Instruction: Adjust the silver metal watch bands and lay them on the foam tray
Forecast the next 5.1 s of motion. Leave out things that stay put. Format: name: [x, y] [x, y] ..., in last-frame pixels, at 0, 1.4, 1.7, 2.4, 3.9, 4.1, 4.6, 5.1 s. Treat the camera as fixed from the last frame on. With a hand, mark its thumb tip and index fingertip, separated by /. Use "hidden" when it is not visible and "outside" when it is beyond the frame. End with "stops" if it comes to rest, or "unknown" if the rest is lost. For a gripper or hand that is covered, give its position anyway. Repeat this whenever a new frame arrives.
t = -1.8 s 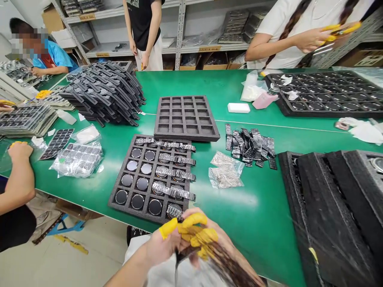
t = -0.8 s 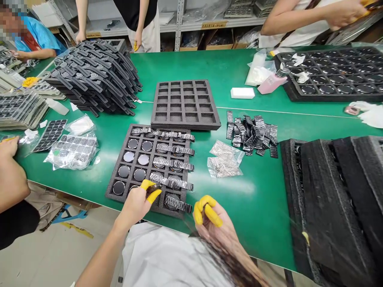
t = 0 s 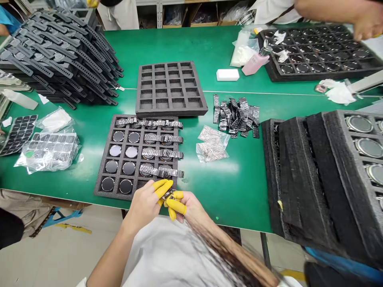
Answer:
metal link watch band: [172, 198] [148, 197] [176, 198] [159, 204] [172, 198] [163, 190] [171, 200] [168, 200]
round black watch case: [167, 193] [120, 189] [164, 206] [151, 199] [162, 201] [154, 192] [163, 195] [160, 192]
left hand: [156, 196]/[172, 184] [131, 187]/[126, 184] [170, 209]/[164, 199] [161, 199]/[160, 193] [176, 207]/[177, 193] [162, 193]/[162, 180] [153, 200]/[171, 185] [161, 203]/[172, 185]
right hand: [164, 202]/[169, 211] [161, 218]/[163, 222] [171, 196]/[170, 195] [206, 149]/[204, 150] [176, 200]/[173, 190] [188, 192]/[181, 195] [162, 206]/[171, 217] [169, 195]/[169, 204]

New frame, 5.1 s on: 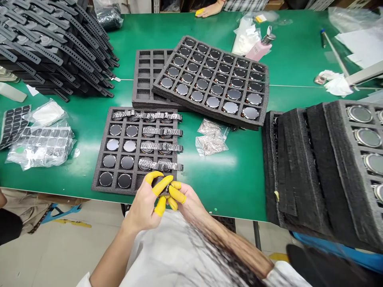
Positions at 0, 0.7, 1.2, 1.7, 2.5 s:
metal link watch band: [169, 194] [167, 196] [158, 191] [148, 182] [152, 185]
round black watch case: [160, 186] [159, 192] [142, 195] [142, 183] [144, 183]
left hand: [161, 196]/[172, 178] [163, 201]/[171, 186] [144, 196]/[143, 177] [137, 190]/[143, 177] [138, 185]/[142, 179]
right hand: [170, 188]/[169, 197] [166, 193]/[165, 202] [162, 198]/[162, 196] [164, 188]/[154, 192] [199, 141]/[196, 137]

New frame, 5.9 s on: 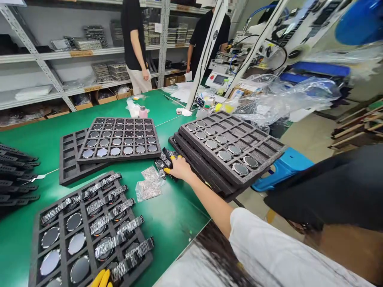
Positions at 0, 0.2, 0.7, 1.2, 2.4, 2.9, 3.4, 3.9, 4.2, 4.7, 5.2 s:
metal link watch band: hidden hidden [175, 169] [167, 268] [147, 278] [137, 262] [142, 267] outside outside [162, 271] [137, 268]
round black watch case: [74, 222] [74, 222] [74, 222] [74, 222] [74, 222] [74, 222] [74, 222] [74, 222] [77, 225] [77, 222] [118, 275]
pile of metal watch bands: [165, 163] [168, 165] [172, 173] stops
right hand: [165, 170]/[170, 162] [169, 170]/[174, 163] [177, 164]/[179, 163] [154, 255]/[152, 245] [148, 195]/[149, 197] [143, 254]/[148, 251] [143, 264]/[151, 257] outside [163, 282]/outside [159, 274]/[161, 283] [136, 281]/outside

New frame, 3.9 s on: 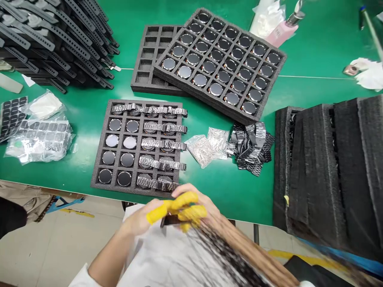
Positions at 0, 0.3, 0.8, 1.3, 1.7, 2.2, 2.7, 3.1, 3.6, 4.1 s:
metal link watch band: [171, 220] [168, 217] [193, 215] [170, 192] [169, 196] [169, 200] [169, 203] [168, 205] [168, 211] [178, 208]
round black watch case: [132, 126] [131, 125] [132, 124] [155, 186] [163, 191] [164, 195] [161, 195] [161, 200] [152, 203] [165, 213]
left hand: [171, 210]/[179, 215] [132, 133]/[133, 125] [132, 125]/[130, 123] [161, 191]/[158, 184] [155, 196]/[170, 183] [156, 198]/[171, 186] [162, 209]/[173, 190] [166, 210]/[172, 197] [157, 202]/[154, 195] [172, 213]/[168, 204]
right hand: [181, 223]/[177, 216] [202, 234]/[185, 228] [193, 218]/[184, 218] [169, 202]/[164, 207] [159, 205]/[165, 212] [164, 201]/[169, 211] [169, 198]/[169, 207] [167, 202]/[163, 208] [168, 206]/[160, 204] [174, 192]/[172, 195]

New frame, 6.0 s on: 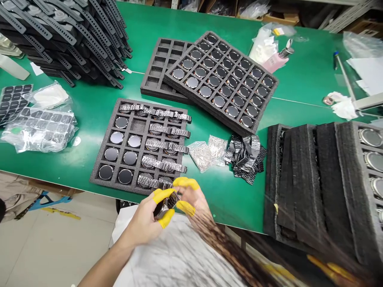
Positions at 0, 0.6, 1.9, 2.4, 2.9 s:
metal link watch band: [172, 199] [165, 202] hidden hidden [164, 182]
round black watch case: [160, 207] [157, 199] hidden hidden [148, 188]
left hand: [170, 209]/[175, 193] [156, 199]/[167, 184] unknown
right hand: [176, 204]/[176, 189] [179, 208]/[170, 213] unknown

